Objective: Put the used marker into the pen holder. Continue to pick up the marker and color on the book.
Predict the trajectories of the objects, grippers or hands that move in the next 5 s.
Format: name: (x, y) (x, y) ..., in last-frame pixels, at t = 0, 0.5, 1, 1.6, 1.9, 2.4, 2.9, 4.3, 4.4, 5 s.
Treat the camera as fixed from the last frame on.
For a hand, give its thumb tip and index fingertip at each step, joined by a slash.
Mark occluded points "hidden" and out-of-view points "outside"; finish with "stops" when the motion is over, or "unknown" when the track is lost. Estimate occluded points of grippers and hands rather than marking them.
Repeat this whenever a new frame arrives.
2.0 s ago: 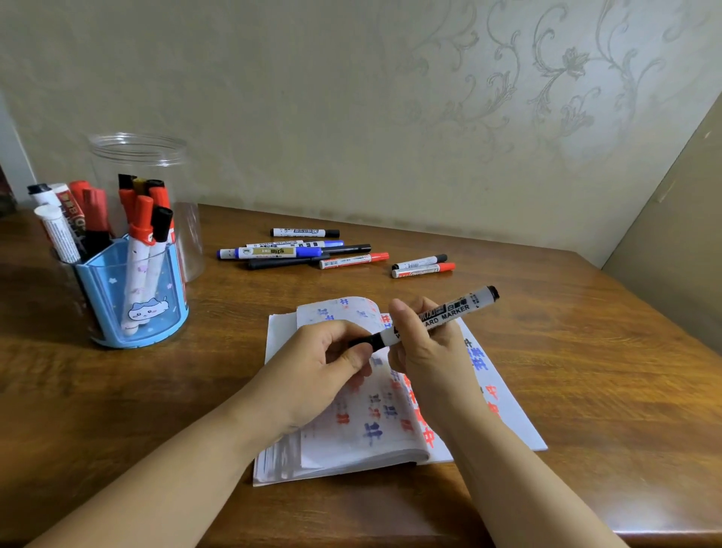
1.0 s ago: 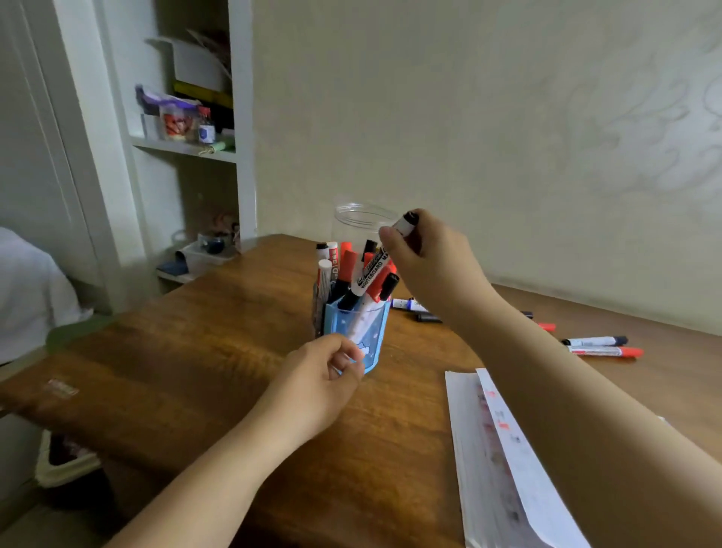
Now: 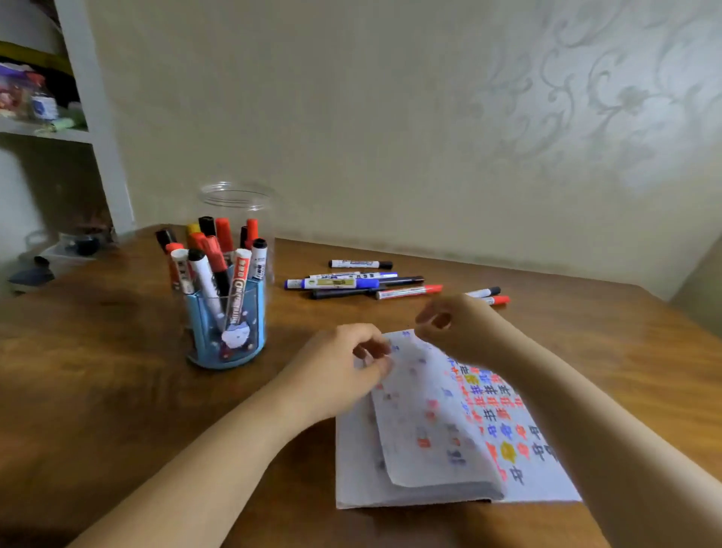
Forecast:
red and white marker: (492, 302) (492, 302) (492, 302) (459, 293) (424, 315) (413, 340) (405, 318) (522, 388) (517, 395) (522, 398)
open notebook with colored characters: (451, 424) (439, 420) (410, 385) (405, 379) stops
left hand: (396, 354)/(398, 340) (420, 389)/(424, 341) (401, 330)/(409, 337) (419, 326)/(424, 303) (416, 315)/(423, 302) (416, 339)/(418, 333) (404, 319)/(406, 308) (433, 386)/(445, 386) (434, 385)/(445, 390) (435, 385)/(447, 392)
right hand: (414, 326)/(412, 322) (456, 388)/(437, 366) (480, 310)/(465, 295) (471, 300)/(459, 289) (418, 323)/(411, 310) (412, 360)/(397, 339) (484, 341)/(473, 318) (480, 375)/(486, 394) (470, 385)/(477, 400) (467, 398)/(492, 411)

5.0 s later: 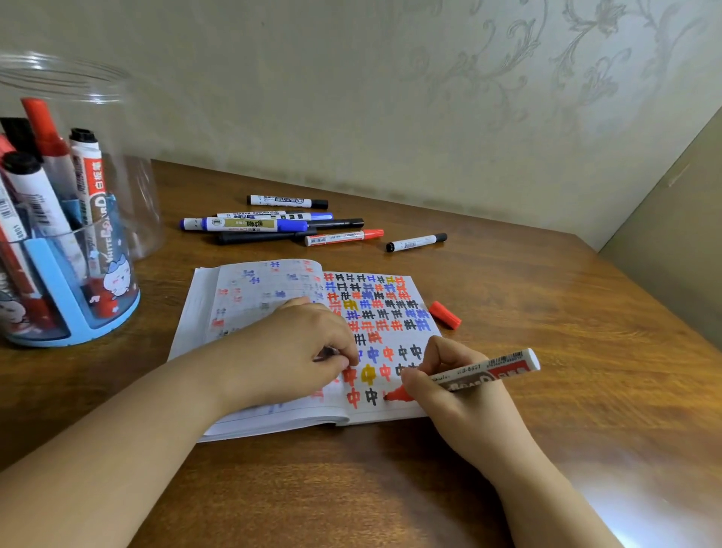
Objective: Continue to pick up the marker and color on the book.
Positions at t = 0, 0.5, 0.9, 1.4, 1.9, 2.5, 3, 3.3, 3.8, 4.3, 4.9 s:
red and white marker: (465, 376) (470, 377) (466, 376) (525, 285) (539, 294) (449, 261) (367, 261) (364, 267) (290, 256) (224, 231) (41, 97)
red marker cap: (444, 315) (444, 315) (444, 315) (444, 315) (451, 314) (332, 266) (310, 289) (306, 298) (246, 280) (161, 276) outside
left hand: (362, 354)/(376, 360) (362, 352)/(377, 356) (359, 355)/(374, 360) (357, 333)/(364, 312) (451, 309)/(461, 306) (327, 262)/(333, 255) (310, 287)/(318, 295) (309, 292)/(319, 304) (275, 258)/(277, 280) (169, 263)/(188, 263) (52, 299)/(56, 291)
right hand: (399, 368)/(427, 383) (402, 368)/(425, 385) (401, 367)/(426, 386) (458, 278)/(472, 287) (497, 281)/(504, 293) (396, 249)/(410, 265) (321, 252)/(332, 288) (313, 259)/(326, 293) (333, 246)/(339, 272) (258, 178)/(250, 205) (26, 8)/(46, 31)

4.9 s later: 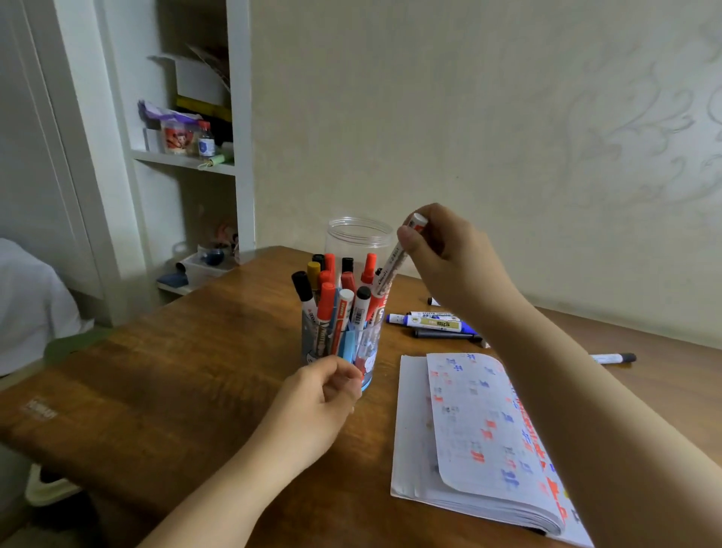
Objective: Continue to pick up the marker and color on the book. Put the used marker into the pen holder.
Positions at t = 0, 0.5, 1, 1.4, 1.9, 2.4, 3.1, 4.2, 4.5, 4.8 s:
blue pen holder with markers: (341, 349) (345, 357) (343, 354) (348, 358) (350, 359) (352, 356) (342, 366) (356, 359) (340, 357) (340, 357)
red and white marker: (394, 263) (451, 330) (421, 311) (391, 275) (376, 274) (407, 251) (417, 264) (368, 321) stops
red marker cap: (376, 303) (444, 376) (402, 351) (363, 312) (358, 315) (377, 291) (387, 293) hidden hidden hidden
red and white marker: (539, 346) (539, 346) (539, 346) (539, 346) (539, 346) (539, 346) (539, 346) (539, 346) (539, 346) (515, 343)
left hand: (363, 371)/(360, 366) (341, 345)/(317, 340) (373, 353)/(300, 301) (352, 344)/(304, 292) (347, 326)/(309, 284) (357, 298)/(335, 271) (406, 298)/(391, 266) (362, 304)/(354, 278) (483, 344)/(484, 337) (498, 346)/(500, 334)
right hand: (403, 226)/(404, 233) (451, 259)/(441, 281) (443, 247)/(429, 269) (401, 234)/(401, 243) (380, 232)/(378, 227) (426, 201)/(415, 205) (449, 223)/(441, 231) (388, 290)/(376, 274) (513, 331)/(502, 325) (546, 343)/(522, 329)

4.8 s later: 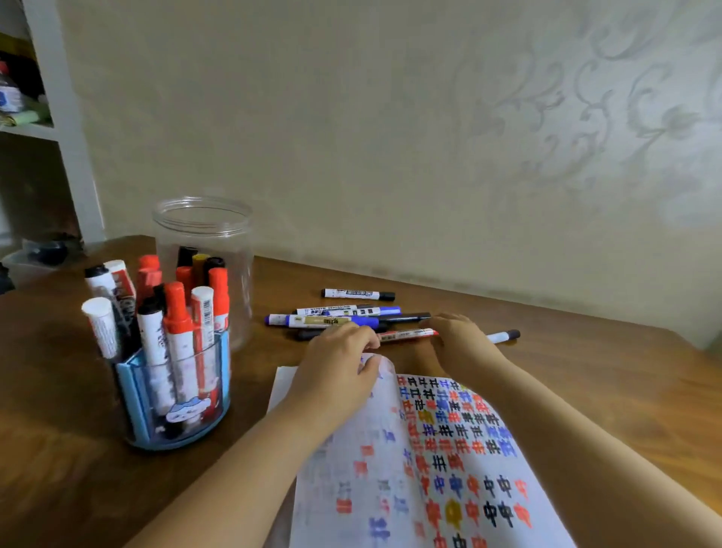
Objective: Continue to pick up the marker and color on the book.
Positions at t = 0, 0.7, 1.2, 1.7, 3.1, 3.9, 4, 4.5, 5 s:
red and white marker: (408, 334) (430, 393) (434, 451) (443, 458) (411, 409) outside outside outside outside
red marker cap: (417, 351) (417, 351) (417, 351) (417, 351) (417, 351) (463, 488) stops
left hand: (383, 345)/(387, 331) (404, 377)/(422, 352) (417, 425)/(421, 428) (447, 438)/(446, 402) (407, 383)/(405, 393) (463, 484)/(474, 458) stops
right hand: (439, 331)/(416, 317) (416, 389)/(402, 364) (411, 447)/(395, 420) (417, 445)/(410, 420) (432, 435)/(428, 383) (511, 500)/(532, 535) (508, 505)/(539, 536) (507, 515)/(534, 542) (512, 514)/(540, 544)

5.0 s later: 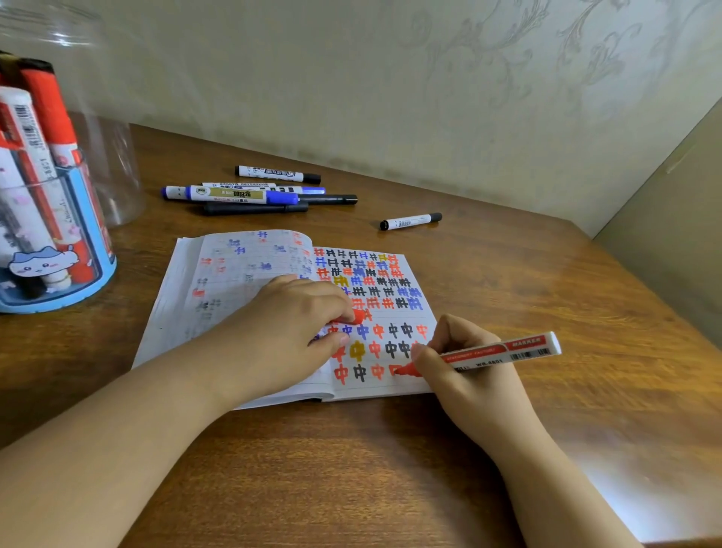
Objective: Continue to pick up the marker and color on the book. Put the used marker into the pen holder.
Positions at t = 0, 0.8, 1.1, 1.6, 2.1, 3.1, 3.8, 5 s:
red and white marker: (479, 356) (491, 332) (447, 246) (430, 263) (400, 270) (291, 62) (123, 101) (102, 172)
red marker cap: (355, 316) (360, 329) (313, 231) (316, 244) (338, 283) (187, 49) hidden (119, 191)
blue-capped marker with gold label: (230, 195) (230, 195) (230, 195) (230, 195) (230, 195) (230, 195) (230, 195) (252, 183)
left hand: (361, 326)/(377, 307) (359, 314)/(396, 278) (321, 224)/(331, 201) (308, 248)/(321, 227) (344, 274)/(354, 271) (191, 184)/(193, 141) (83, 179)/(102, 134) (241, 237)/(245, 202)
right hand: (408, 345)/(429, 364) (420, 308)/(439, 332) (376, 216)/(392, 230) (384, 221)/(394, 243) (353, 237)/(370, 267) outside/(278, 5) outside/(80, 22) (276, 185)/(272, 180)

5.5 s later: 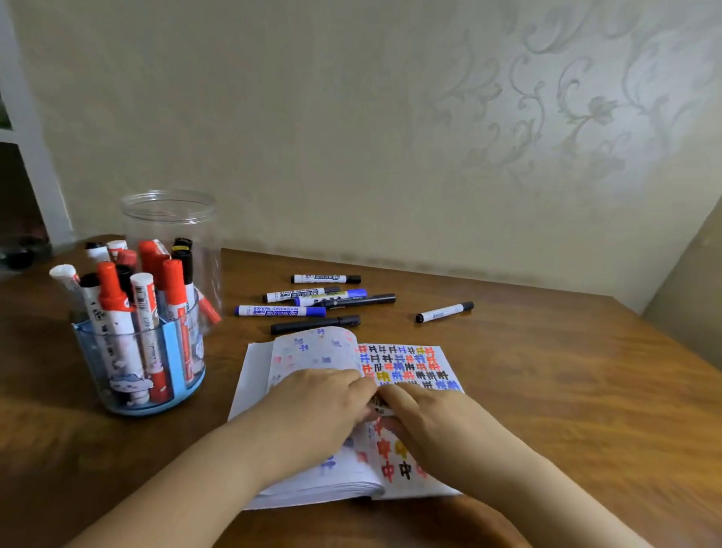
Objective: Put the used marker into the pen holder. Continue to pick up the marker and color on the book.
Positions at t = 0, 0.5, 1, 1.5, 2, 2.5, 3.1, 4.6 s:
blue-capped marker with gold label: (376, 401) (371, 408) (366, 415) (362, 419) (360, 418) (360, 426) (360, 397) (345, 387)
left hand: (386, 390)/(390, 373) (372, 396)/(386, 373) (379, 410)/(387, 382) (379, 416)/(384, 392) (379, 422)/(360, 419) (371, 437)/(357, 436) (374, 394)/(366, 404) (365, 374)/(362, 366)
right hand: (375, 409)/(365, 383) (357, 417)/(363, 394) (359, 421)/(360, 409) (366, 424)/(359, 416) (350, 431)/(369, 429) (364, 425)/(374, 446) (373, 417)/(355, 366) (344, 393)/(346, 387)

